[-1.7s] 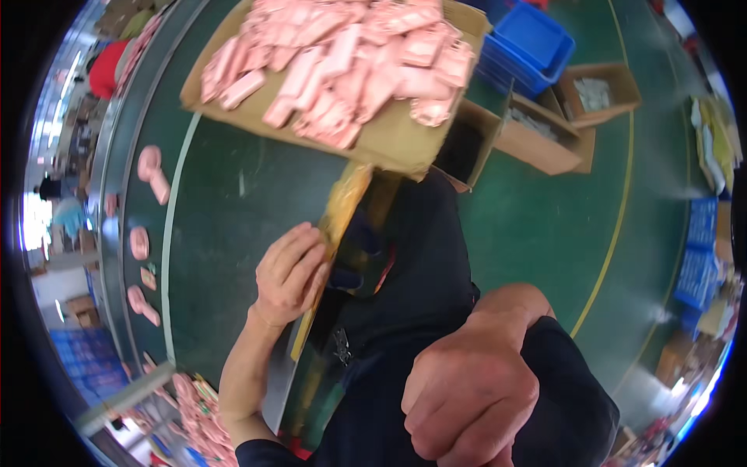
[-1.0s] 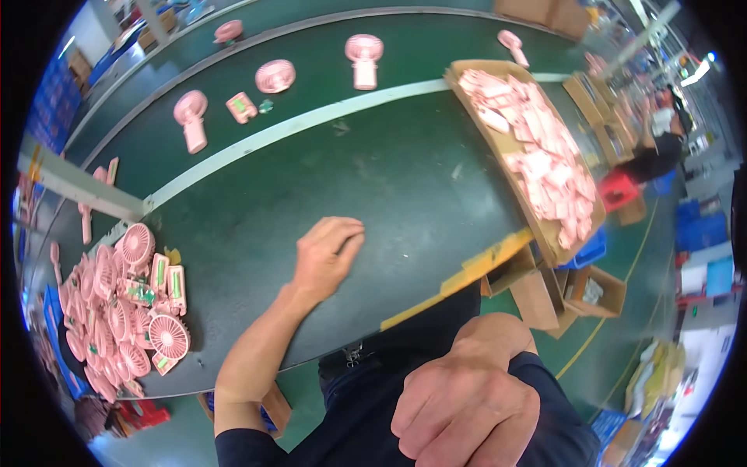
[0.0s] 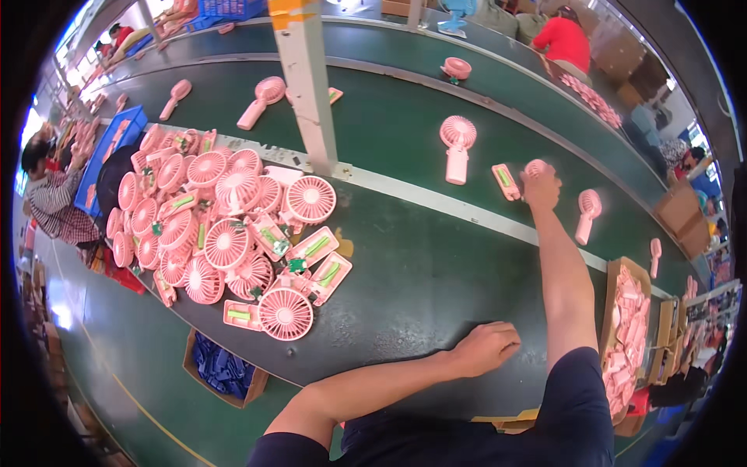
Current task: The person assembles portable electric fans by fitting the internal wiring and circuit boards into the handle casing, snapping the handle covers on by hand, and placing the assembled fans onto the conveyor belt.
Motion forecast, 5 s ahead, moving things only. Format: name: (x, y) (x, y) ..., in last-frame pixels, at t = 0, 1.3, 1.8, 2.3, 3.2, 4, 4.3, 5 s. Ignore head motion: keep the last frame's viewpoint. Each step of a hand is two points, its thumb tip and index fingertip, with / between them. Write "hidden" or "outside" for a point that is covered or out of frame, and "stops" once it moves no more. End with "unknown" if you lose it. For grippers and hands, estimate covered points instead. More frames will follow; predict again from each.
pink handheld fan with wired handle casing: (533, 170) (541, 302) (546, 294) (540, 282) (555, 280) (554, 297) (553, 298) (540, 349)
pink fan head with open battery casing: (334, 95) (339, 95) (402, 138) (422, 242) (399, 228) stops
left hand: (518, 347)/(517, 343) (353, 124)/(346, 104) (402, 145)/(401, 137) (463, 307)/(486, 289) unknown
right hand: (528, 174)/(554, 167) (535, 319)/(550, 282) (543, 306)/(557, 275) (541, 298)/(552, 270) (579, 282)/(565, 271) (586, 320)/(567, 301) (575, 320)/(563, 290) (550, 372)/(557, 331)

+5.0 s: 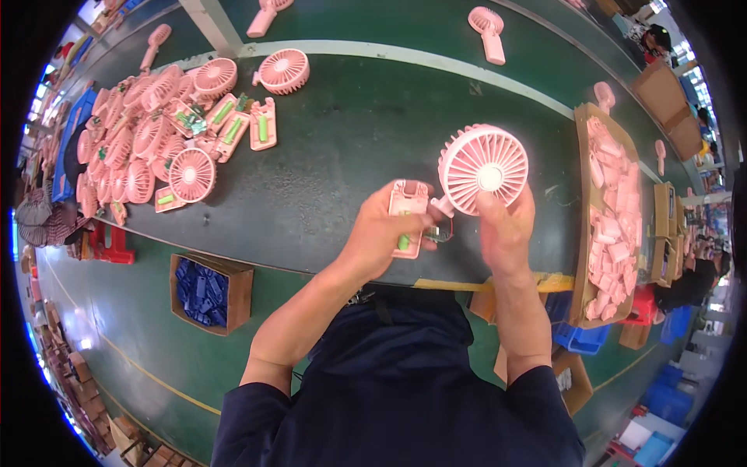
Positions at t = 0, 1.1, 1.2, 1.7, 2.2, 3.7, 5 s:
pink handheld fan with wired handle casing: (476, 176) (439, 202) (451, 215) (476, 236) (424, 175) (434, 186) (438, 185)
left hand: (429, 215)/(430, 191) (431, 232)/(444, 245) (436, 238)/(447, 252) (452, 255)/(467, 274) (422, 197)/(442, 206) (430, 213)/(445, 218) (431, 205)/(451, 217)
right hand: (483, 188)/(485, 140) (459, 199)/(458, 164) (491, 187)/(471, 167) (448, 244)/(448, 205) (467, 243)/(461, 221) (451, 243)/(451, 232) (459, 231)/(457, 221)

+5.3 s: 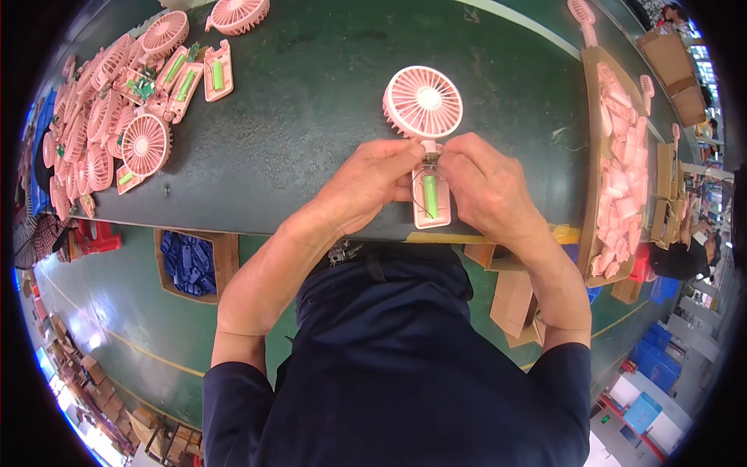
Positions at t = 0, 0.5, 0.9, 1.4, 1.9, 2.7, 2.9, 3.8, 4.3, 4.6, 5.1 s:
pink handheld fan with wired handle casing: (425, 120) (388, 100) (389, 98) (396, 102) (408, 108) (415, 110) (418, 112) (422, 113) (422, 121) (426, 119) (411, 110)
left hand: (421, 143)/(443, 157) (408, 128)/(426, 120) (410, 130)/(428, 118) (418, 135)/(433, 128) (418, 132)/(436, 140) (427, 147)/(444, 144) (428, 154)/(442, 148) (428, 149)/(436, 153) (429, 166)/(435, 157) (432, 162)/(437, 158) (417, 133)/(437, 137)
right hand: (450, 175)/(450, 164) (410, 171)/(442, 136) (419, 157)/(437, 143) (426, 152)/(442, 147) (448, 160)/(452, 149) (454, 153)/(452, 147) (449, 157)/(446, 150) (443, 156)/(442, 151) (438, 177)/(444, 155) (440, 169)/(441, 153) (435, 159)/(442, 139)

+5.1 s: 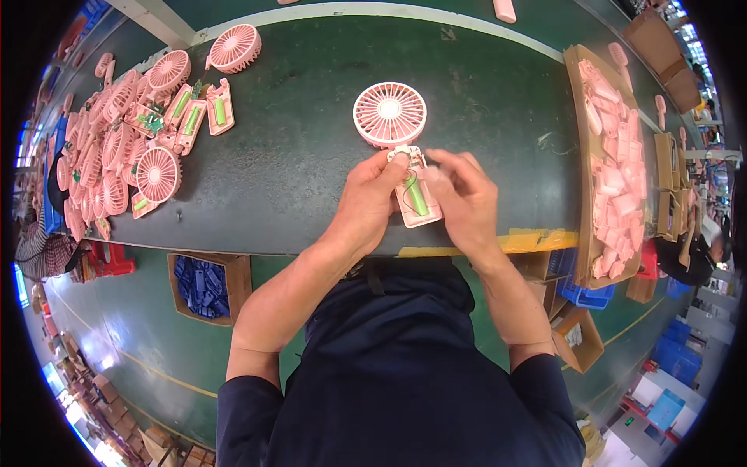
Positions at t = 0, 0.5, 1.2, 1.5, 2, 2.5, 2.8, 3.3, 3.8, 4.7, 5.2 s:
pink handheld fan with wired handle casing: (394, 131) (383, 129) (368, 132) (375, 129) (398, 141) (416, 144) (424, 143) (424, 144) (424, 143) (413, 147) (423, 152)
pink handle cover: hidden hidden (575, 107) (594, 115) (475, 169) (476, 184) (466, 185) (461, 182) (456, 180) (446, 201) (455, 205)
left hand: (402, 152)/(421, 154) (400, 157)/(418, 152) (392, 154)/(410, 163) (396, 149)/(416, 153) (380, 152)/(431, 155) (379, 156)/(437, 152) (384, 158)/(439, 152) (383, 157)/(439, 151) (401, 166)/(439, 158) (418, 181)/(440, 175) (426, 188)/(446, 176)
right hand: (419, 175)/(427, 155) (417, 179)/(427, 153) (588, 120)/(590, 106) (598, 124)/(602, 109) (482, 187)/(493, 157) (464, 203)/(477, 170) (448, 202)/(460, 170) (445, 199)/(452, 170) (441, 204)/(446, 174) (439, 214)/(437, 217) (443, 194)/(444, 209)

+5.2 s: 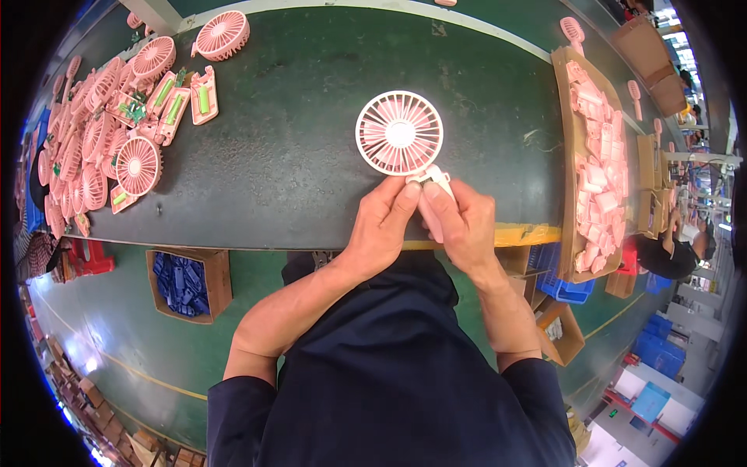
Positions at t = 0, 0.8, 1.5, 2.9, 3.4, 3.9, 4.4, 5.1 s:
pink handheld fan with wired handle casing: (406, 148) (376, 145) (362, 159) outside outside outside outside outside
pink handle cover: (438, 202) (408, 200) (396, 224) outside outside outside outside (475, 3)
left hand: (412, 183)/(432, 172) (375, 164)/(412, 148) (374, 189)/(406, 189) (398, 203)/(401, 186) (379, 181)/(385, 173) (400, 192)/(405, 179) (450, 180)/(455, 168) (461, 179)/(465, 168)
right hand: (429, 190)/(429, 205) (413, 222)/(419, 198) (421, 220)/(388, 246) (410, 53)/(407, 56) (401, 42)/(399, 43) (409, 50)/(406, 51) (435, 39)/(435, 40) outside/(482, 2)

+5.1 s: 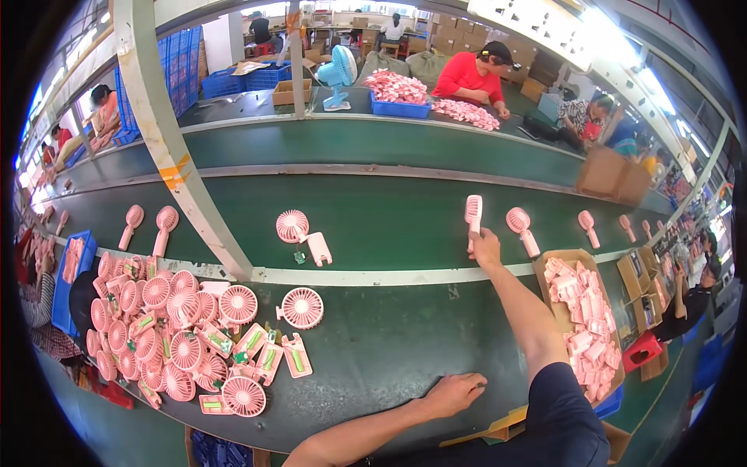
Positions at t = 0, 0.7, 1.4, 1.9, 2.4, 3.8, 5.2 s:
pink fan head with dangling handle casing: (295, 230) (295, 230) (295, 230) (354, 243) (355, 308) (457, 353) (442, 355)
left hand: (482, 390)/(484, 382) (482, 389)/(483, 382) (404, 290)/(399, 276) (349, 243)/(351, 244) (309, 287)/(311, 283) (431, 380)/(425, 348) (440, 369)/(446, 371)
right hand: (474, 235)/(478, 233) (456, 288)/(454, 284) (453, 313)/(450, 310) (449, 313)/(447, 310) (451, 313)/(448, 309) (469, 339)/(441, 321) (444, 354)/(441, 343)

